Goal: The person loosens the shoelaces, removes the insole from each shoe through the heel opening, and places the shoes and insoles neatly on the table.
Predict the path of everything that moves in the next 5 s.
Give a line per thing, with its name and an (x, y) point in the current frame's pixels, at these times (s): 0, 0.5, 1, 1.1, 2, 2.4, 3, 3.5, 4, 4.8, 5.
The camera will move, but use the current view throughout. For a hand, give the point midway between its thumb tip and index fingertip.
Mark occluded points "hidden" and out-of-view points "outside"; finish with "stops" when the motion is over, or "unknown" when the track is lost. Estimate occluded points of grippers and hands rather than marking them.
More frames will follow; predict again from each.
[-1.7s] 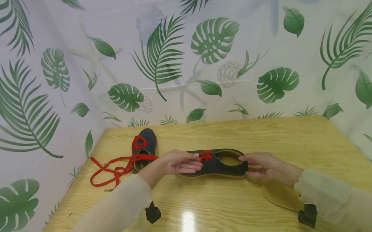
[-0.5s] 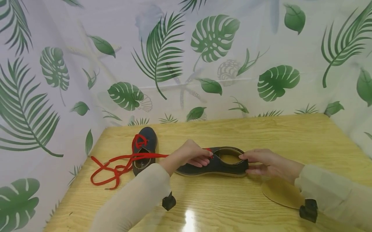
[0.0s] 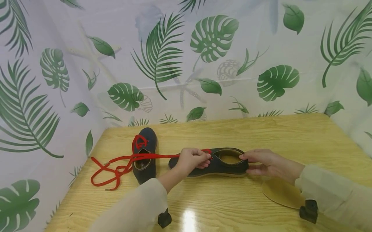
left hand: (214, 154) (215, 154) (213, 153) (212, 153) (210, 149) (207, 147) (208, 145) (207, 143) (210, 140) (199, 132) (194, 129)

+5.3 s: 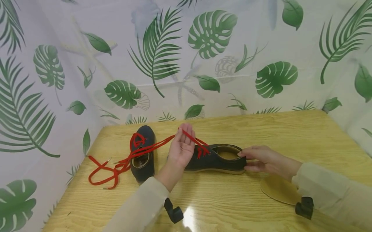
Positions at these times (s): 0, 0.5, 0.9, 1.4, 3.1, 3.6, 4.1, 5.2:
red shoelace: (157, 146) (155, 140) (159, 127) (153, 133) (156, 154) stops
left hand: (188, 124) (176, 117) (157, 113) (137, 115) unknown

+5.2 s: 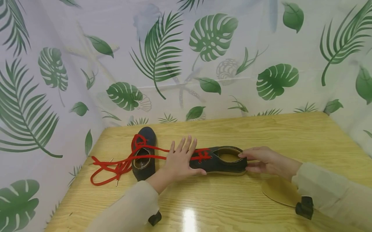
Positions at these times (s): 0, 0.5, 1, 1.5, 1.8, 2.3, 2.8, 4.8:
right hand: (240, 152) (240, 151) (240, 149) (231, 143) (227, 147) (227, 151) (225, 153) unknown

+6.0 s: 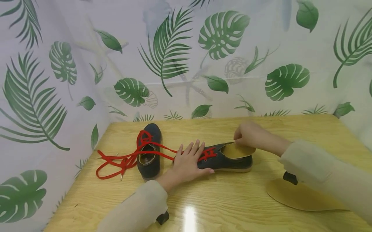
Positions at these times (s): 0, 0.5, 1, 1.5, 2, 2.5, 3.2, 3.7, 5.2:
tan insole: (237, 151) (234, 151) (236, 150) (237, 150) (237, 150) (246, 147) (253, 146) (256, 143) (298, 143)
right hand: (237, 141) (240, 152) (252, 149) (252, 148) (248, 149) (262, 145) (260, 145) (247, 151) (301, 144)

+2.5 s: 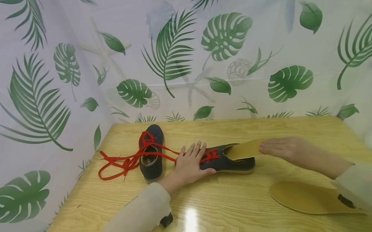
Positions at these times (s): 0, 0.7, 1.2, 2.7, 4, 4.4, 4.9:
tan insole: (249, 149) (258, 147) (261, 144) (302, 144) (307, 165) stops
right hand: (265, 147) (264, 147) (250, 152) (305, 146) (306, 165) (305, 171) (300, 162)

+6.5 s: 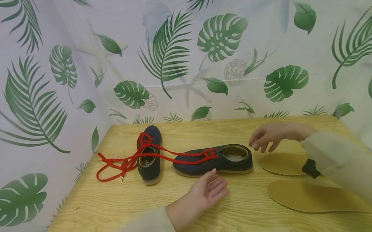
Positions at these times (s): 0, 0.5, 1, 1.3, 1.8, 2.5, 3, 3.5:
navy shoe with red laces: (213, 160) (213, 160) (213, 160) (213, 161) (211, 162) (205, 160) (195, 157) (187, 155)
left hand: (220, 168) (230, 167) (230, 162) (230, 161) (224, 163) (207, 162) (194, 157) (184, 151)
right hand: (251, 144) (237, 142) (233, 144) (234, 146) (232, 149) (224, 156) (213, 157) (202, 155)

